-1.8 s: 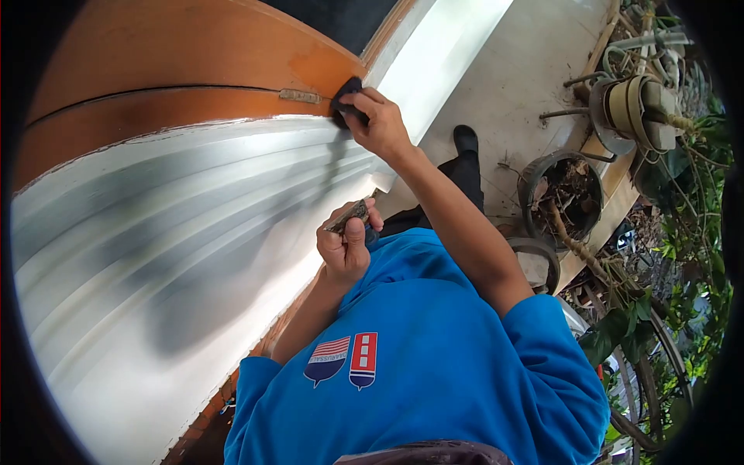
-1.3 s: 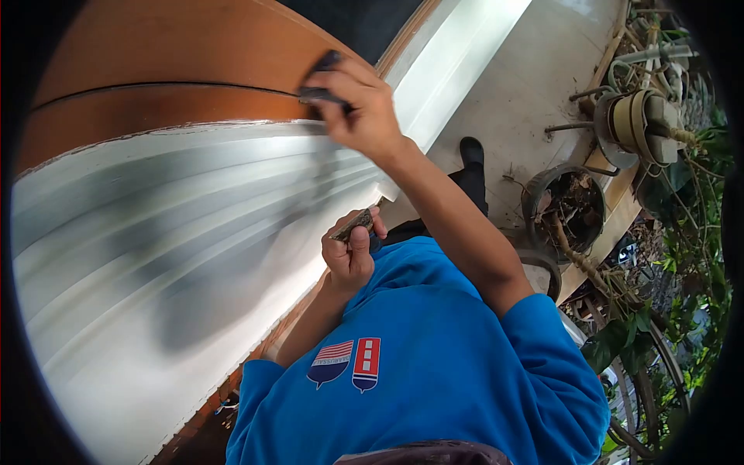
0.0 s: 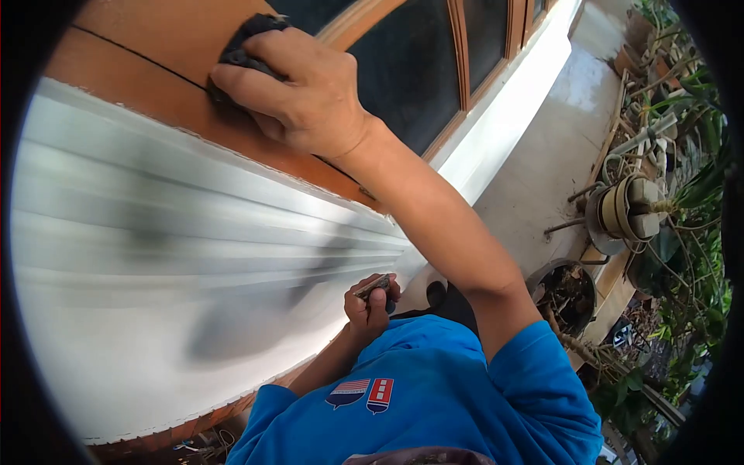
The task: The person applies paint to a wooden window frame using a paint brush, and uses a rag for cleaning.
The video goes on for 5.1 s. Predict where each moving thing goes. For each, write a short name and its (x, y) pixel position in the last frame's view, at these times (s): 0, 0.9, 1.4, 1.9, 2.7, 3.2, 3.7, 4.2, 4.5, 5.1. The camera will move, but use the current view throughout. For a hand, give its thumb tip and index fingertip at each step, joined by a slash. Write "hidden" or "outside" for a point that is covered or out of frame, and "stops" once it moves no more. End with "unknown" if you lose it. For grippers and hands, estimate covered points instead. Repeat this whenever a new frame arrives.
black cloth rag: (246, 60) (271, 132) (331, 170) (165, 63) (163, 64) hidden hidden hidden (208, 79) (369, 236)
paint scraper with black and blue handle: (378, 289) (345, 273) (368, 280) (393, 277) (379, 278) (372, 265) (360, 261) (330, 244) (314, 257) (366, 242)
left hand: (382, 290)/(392, 276) (329, 269)/(348, 238) (354, 278)/(369, 249) (382, 280)/(405, 254) (368, 277)/(391, 255) (361, 264)/(384, 241) (345, 262)/(364, 231) (313, 253)/(343, 215) (305, 271)/(325, 230) (371, 252)/(379, 231)
right hand: (253, 112)/(236, 102) (287, 145)/(263, 141) (348, 191)/(312, 181) (185, 104)/(138, 113) (197, 92)/(143, 63) unknown

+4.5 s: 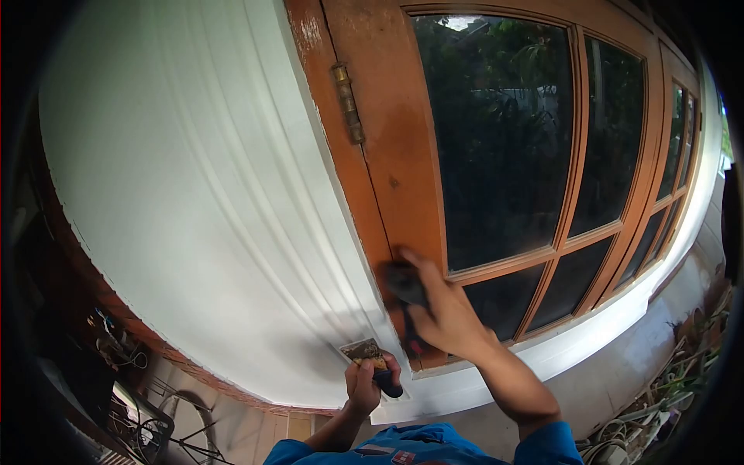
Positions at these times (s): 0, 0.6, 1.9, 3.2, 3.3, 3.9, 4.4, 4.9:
black cloth rag: (403, 285) (404, 374) (441, 363) (425, 413) (414, 405) (419, 384) stops
paint scraper with black and blue handle: (373, 363) (397, 375) (426, 373) (417, 412) (423, 413) (444, 404) (450, 386) (459, 376)
left hand: (365, 365)/(386, 357) (396, 380)/(406, 375) (426, 371)/(432, 356) (402, 436)/(423, 398) (403, 429)/(420, 394) (414, 391)/(431, 374) (408, 381)/(439, 380) (410, 385)/(442, 389)
right hand: (420, 302)/(410, 248) (412, 387)/(416, 344) (434, 384)/(451, 345) (411, 427)/(435, 408) (410, 427)/(431, 408) (439, 406)/(441, 401) (442, 393)/(449, 389) (454, 386)/(460, 387)

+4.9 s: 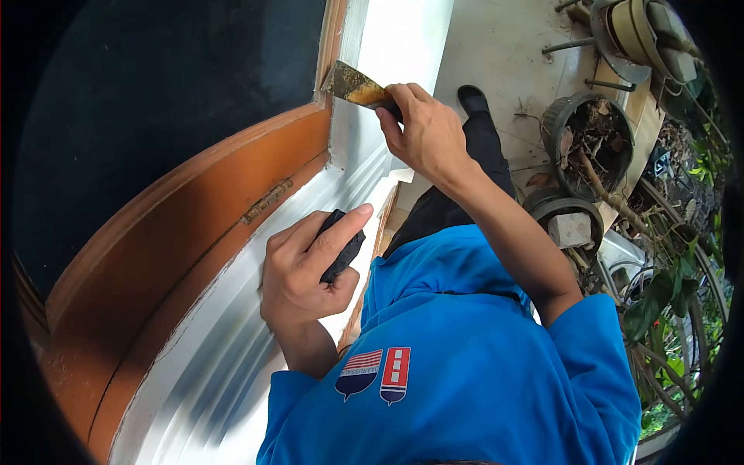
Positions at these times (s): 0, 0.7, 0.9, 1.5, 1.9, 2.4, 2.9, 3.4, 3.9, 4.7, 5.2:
black cloth rag: (341, 246) (341, 243) (341, 244) (341, 247) (341, 245) (339, 246) (427, 224) (368, 205) (365, 167) (327, 114) (338, 113)
paint scraper with black and blue handle: (367, 93) (356, 90) (358, 88) (359, 85) (352, 85) (357, 95) (394, 187) (381, 250) (351, 243) (355, 236) (357, 239)
left hand: (335, 253)/(366, 203) (336, 256)/(370, 204) (335, 254)/(367, 203) (335, 252)/(363, 201) (334, 255)/(366, 204) (334, 255)/(358, 199) (418, 212)/(415, 175) (370, 264)/(381, 200) (338, 254)/(354, 192) (352, 247)/(371, 234) (358, 248)/(375, 234)
right hand: (384, 112)/(393, 97) (372, 106)/(383, 97) (373, 101)/(382, 94) (381, 97)/(386, 91) (370, 102)/(380, 90) (378, 110)/(387, 105) (418, 237)/(418, 198) (393, 230)/(373, 212) (373, 145)/(362, 136) (316, 103)/(316, 92) (323, 80)/(323, 69)

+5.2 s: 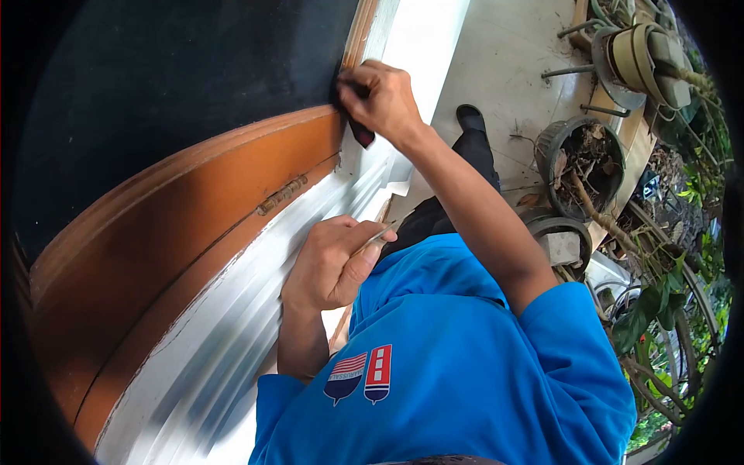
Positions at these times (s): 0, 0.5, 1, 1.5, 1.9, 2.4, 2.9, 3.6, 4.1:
black cloth rag: (357, 116) (358, 77) (362, 49) (375, 95) (357, 103) (373, 164) (441, 249) (454, 255) (401, 256)
paint scraper with black and blue handle: (374, 238) (377, 232) (377, 235) (374, 228) (376, 227) (367, 220) (412, 235) (424, 198) (458, 173)
left hand: (377, 246)/(390, 235) (374, 246)/(388, 239) (375, 247)/(386, 243) (374, 241)/(383, 238) (375, 238)/(383, 235) (369, 238)/(377, 238) (407, 225)/(430, 209) (450, 216)/(428, 179) (424, 241)/(418, 208)
right hand: (346, 83)/(347, 72) (358, 63)/(352, 51) (358, 28)/(358, 20) (377, 74)/(379, 65) (364, 76)/(361, 69) (374, 148)/(368, 136) (441, 226)/(425, 210) (456, 261)/(442, 208) (447, 204)/(446, 165)

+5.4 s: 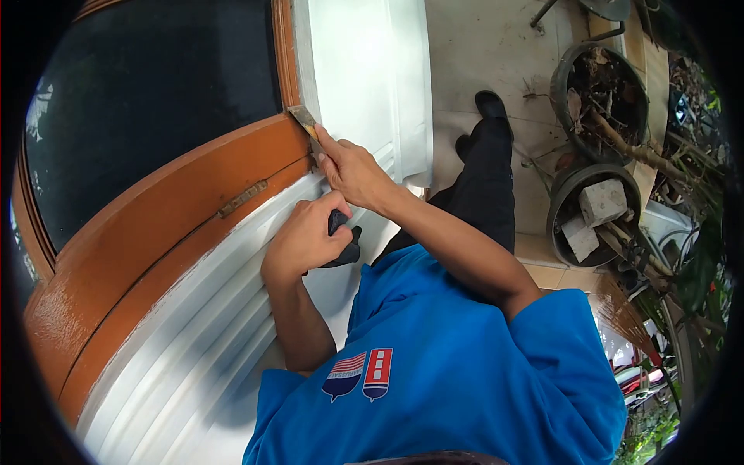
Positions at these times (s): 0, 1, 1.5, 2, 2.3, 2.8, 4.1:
black cloth rag: (343, 239) (343, 239) (343, 240) (344, 238) (344, 237) (344, 238) (369, 202)
paint scraper with black and blue handle: (310, 130) (306, 124) (302, 92) (297, 80) (296, 73) (295, 76) (346, 223)
left hand: (342, 232)/(344, 217) (339, 232)/(341, 218) (342, 234)/(343, 221) (341, 231)/(343, 219) (342, 233)/(344, 221) (343, 232)/(344, 220) (357, 200)/(370, 172)
right hand: (323, 158)/(321, 124) (320, 149)/(318, 117) (311, 121)/(312, 92) (307, 103)/(307, 77) (307, 97)/(305, 72) (306, 100)/(305, 72) (383, 219)/(378, 195)

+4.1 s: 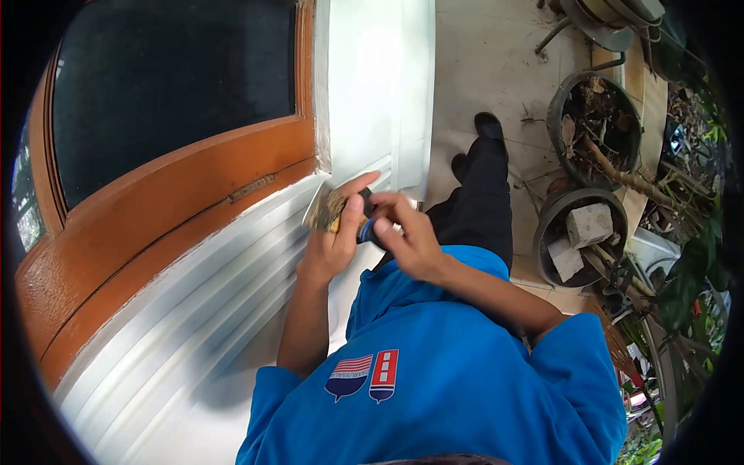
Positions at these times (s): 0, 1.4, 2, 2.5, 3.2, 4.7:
black cloth rag: (367, 202) (316, 133) (315, 116) (290, 68) (219, 20) (172, 3)
paint scraper with black and blue handle: (345, 219) (315, 186) (311, 191) (303, 198) (307, 211) (326, 211)
left hand: (358, 198)/(371, 175) (315, 167)/(315, 143) (303, 174)/(322, 163) (304, 185)/(316, 171) (320, 190)/(327, 178) (339, 192)/(350, 182)
right hand: (378, 219)/(376, 197) (291, 99)/(287, 97) (272, 62)/(278, 55) outside (120, 48)/(131, 38) (183, 5)/outside

